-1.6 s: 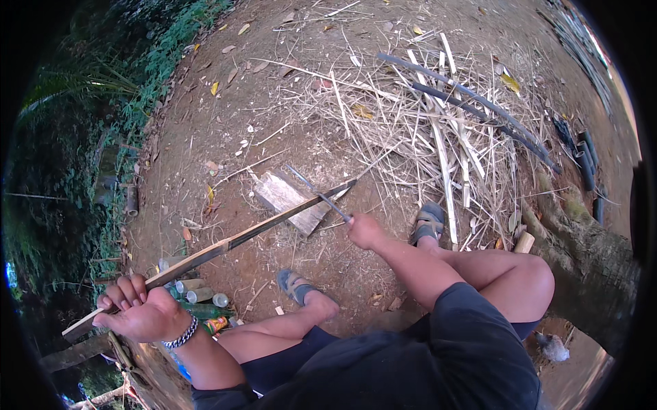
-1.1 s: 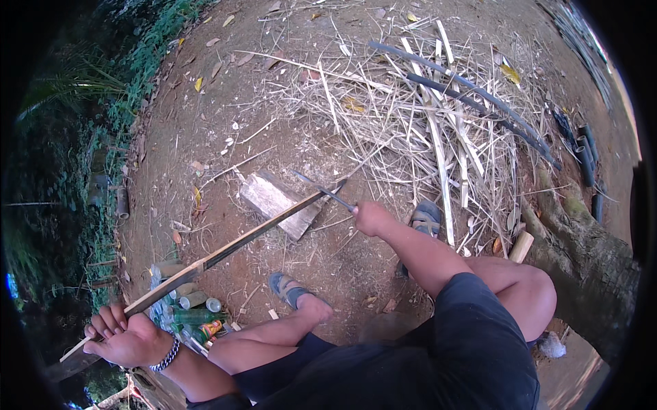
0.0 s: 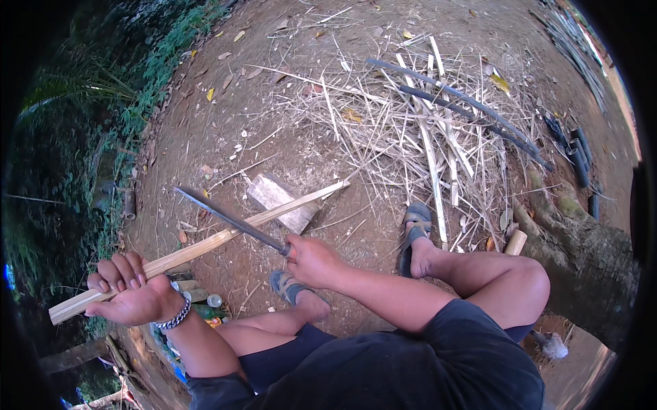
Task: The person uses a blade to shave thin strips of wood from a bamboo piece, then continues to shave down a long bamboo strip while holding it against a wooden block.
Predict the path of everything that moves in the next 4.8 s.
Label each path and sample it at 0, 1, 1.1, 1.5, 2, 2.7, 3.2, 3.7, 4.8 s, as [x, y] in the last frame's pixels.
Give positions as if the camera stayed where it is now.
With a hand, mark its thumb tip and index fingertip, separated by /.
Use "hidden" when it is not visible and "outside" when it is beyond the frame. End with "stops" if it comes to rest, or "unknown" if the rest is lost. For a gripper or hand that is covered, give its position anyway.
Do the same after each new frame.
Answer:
machete: [236, 222] [337, 198] [318, 199] [333, 199] [320, 207] [277, 202] [255, 241] [232, 278] [299, 198]
bamboo strip with a middle node: [214, 242] [222, 237] [222, 241] [221, 240] [223, 241] [224, 248] [231, 274] [241, 281] [232, 255]
left hand: [84, 313]/[106, 286] [87, 314]/[106, 285] [88, 318]/[107, 290] [85, 309]/[106, 285] [88, 318]/[108, 291] [101, 333]/[112, 298] [130, 368]/[138, 334] [148, 388]/[154, 352] [110, 358]/[122, 323]
right hand: [298, 258]/[298, 247] [351, 226]/[354, 222] [338, 231]/[341, 226] [351, 227]/[352, 224] [360, 226]/[363, 223] [315, 244]/[318, 234] [314, 271]/[312, 262] [316, 273]/[317, 265] [340, 228]/[343, 225]

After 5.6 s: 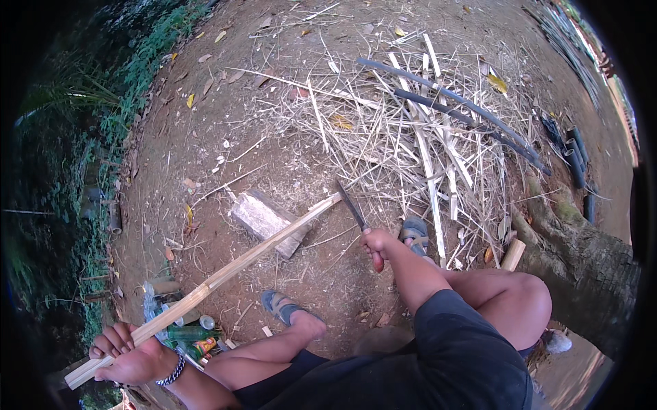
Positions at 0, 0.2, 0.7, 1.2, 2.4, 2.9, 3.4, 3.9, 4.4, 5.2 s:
machete: [352, 208] [295, 222] [299, 220] [319, 216] [292, 220] [230, 270] [298, 210] [315, 197] [320, 185] [301, 205]
bamboo strip with a middle node: [210, 285] [214, 292] [213, 294] [213, 289] [196, 315] [217, 324] [219, 303] [207, 283] [201, 275] [199, 279]
left hand: [96, 379]/[104, 353] [104, 389]/[111, 362] [103, 391]/[111, 364] [100, 383]/[108, 356] [129, 403]/[138, 373] outside/[174, 395] outside/[169, 394] [118, 406]/[135, 378] [97, 382]/[121, 364] [120, 386]/[129, 354]
right hand: [361, 242]/[363, 245] [333, 260]/[334, 254] [346, 247]/[348, 244] [354, 240]/[356, 237] [327, 262]/[329, 253] [296, 293]/[296, 282] [321, 251]/[322, 242] [335, 225]/[337, 223] [341, 216]/[345, 214] [329, 245]/[333, 240]

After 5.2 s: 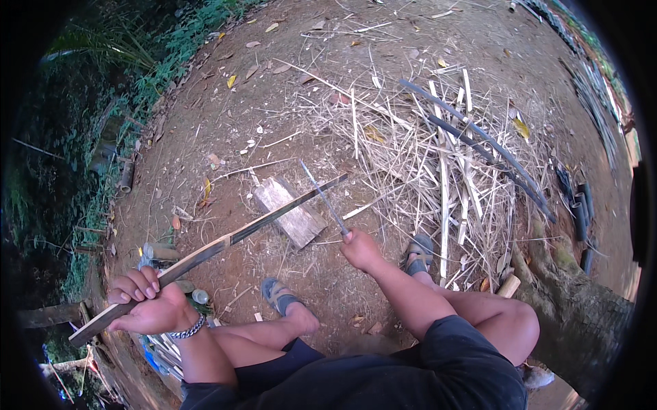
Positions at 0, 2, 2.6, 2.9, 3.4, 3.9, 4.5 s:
machete: [325, 200] [304, 197] [334, 196] [355, 190] [365, 193] [363, 199] [367, 204]
bamboo strip with a middle node: [226, 241] [223, 237] [228, 241] [224, 237] [224, 238] [217, 243] [193, 257]
left hand: [107, 332]/[129, 300] [94, 297]/[123, 305] [95, 298]/[124, 310] [88, 295]/[119, 304] [94, 294]/[124, 304] [95, 283]/[117, 296] [71, 314]/[95, 315]
right hand: [344, 243]/[348, 240] [336, 226]/[337, 222] [358, 231]/[358, 226] [369, 217]/[372, 217] [380, 214]/[383, 218] [375, 227]/[379, 227] [375, 236]/[379, 240]

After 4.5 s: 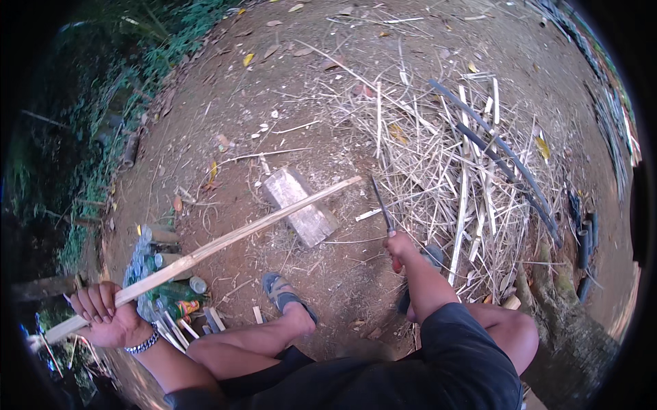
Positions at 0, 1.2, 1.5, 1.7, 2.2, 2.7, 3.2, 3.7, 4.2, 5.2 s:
machete: [382, 206] [382, 216] [407, 165] [509, 177] [510, 257] [498, 242] [497, 260] [519, 306] [538, 311] [578, 268]
bamboo strip with a middle node: [195, 256] [240, 398] hidden hidden hidden hidden hidden hidden hidden hidden
bamboo strip with a node near its end: hidden hidden hidden hidden hidden hidden [487, 288] [490, 322] [498, 346] [171, 102]
left hand: [63, 316]/[88, 320] outside [203, 371]/[204, 369] [147, 348]/[148, 339] [251, 274]/[249, 252] [329, 300]/[331, 281] [365, 311]/[366, 289] [402, 310]/[399, 296] [469, 403]/[493, 390] unknown
right hand: [386, 240]/[389, 244] [389, 248]/[389, 253] [434, 221]/[445, 217] [512, 235]/[518, 224] [483, 284]/[485, 289] [490, 272]/[494, 272] [488, 302]/[492, 297] [486, 362]/[486, 357] [501, 349]/[500, 343] [530, 310]/[532, 309]

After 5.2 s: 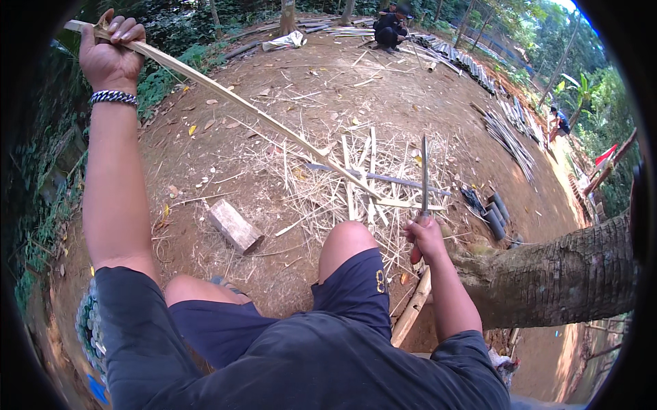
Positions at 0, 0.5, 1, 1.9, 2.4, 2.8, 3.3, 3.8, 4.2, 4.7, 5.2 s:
machete: [425, 179] [370, 192] [349, 214] [430, 136] [311, 205] [313, 200] [301, 205] [302, 203] [297, 213] [283, 220] [196, 238]
bamboo strip with a node near its end: [236, 100] [273, 76] [238, 121] [191, 201] [159, 227] [121, 212] [159, 197] [212, 180] [202, 183] [193, 208] [198, 244]
right hand: [407, 222]/[411, 224] [359, 223]/[364, 224] [347, 246]/[350, 247] [396, 189]/[400, 187] [314, 253]/[319, 249] [313, 247]/[319, 246] [306, 250]/[312, 247] [307, 248]/[314, 245] [304, 255]/[311, 251] [294, 264]/[302, 260] [238, 283]/[241, 268]

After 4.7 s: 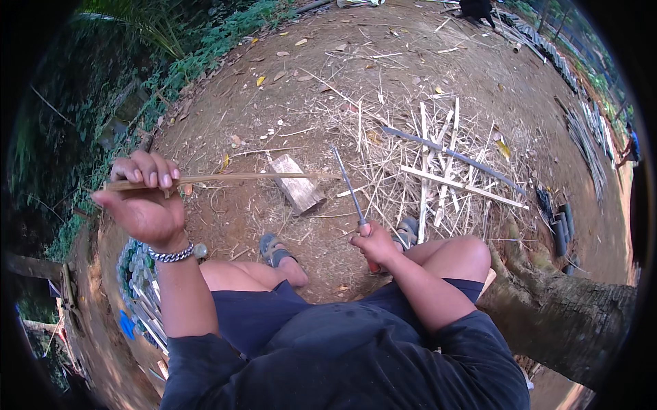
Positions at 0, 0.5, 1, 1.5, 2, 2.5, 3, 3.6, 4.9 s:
machete: [349, 188] [247, 199] [295, 197] [265, 205] [295, 190] [343, 189] [338, 192] [365, 180] [320, 183]
bamboo strip with a node near its end: [231, 177] [238, 216] [255, 224] [258, 218] [256, 206] [258, 177] [246, 179] [245, 159] [277, 186]
left hand: [93, 198]/[138, 180] [112, 286]/[146, 256] [131, 313]/[166, 279] [126, 310]/[162, 278] [110, 280]/[148, 259] [92, 217]/[127, 217] [81, 171]/[104, 185] [91, 153]/[107, 141] [88, 248]/[133, 241]
right hand: [352, 239]/[362, 235] [286, 254]/[293, 236] [313, 248]/[314, 237] [311, 252]/[311, 243] [326, 230]/[327, 223] [345, 218]/[347, 216] [350, 215]/[352, 220] [357, 215]/[362, 218] [328, 230]/[329, 223]

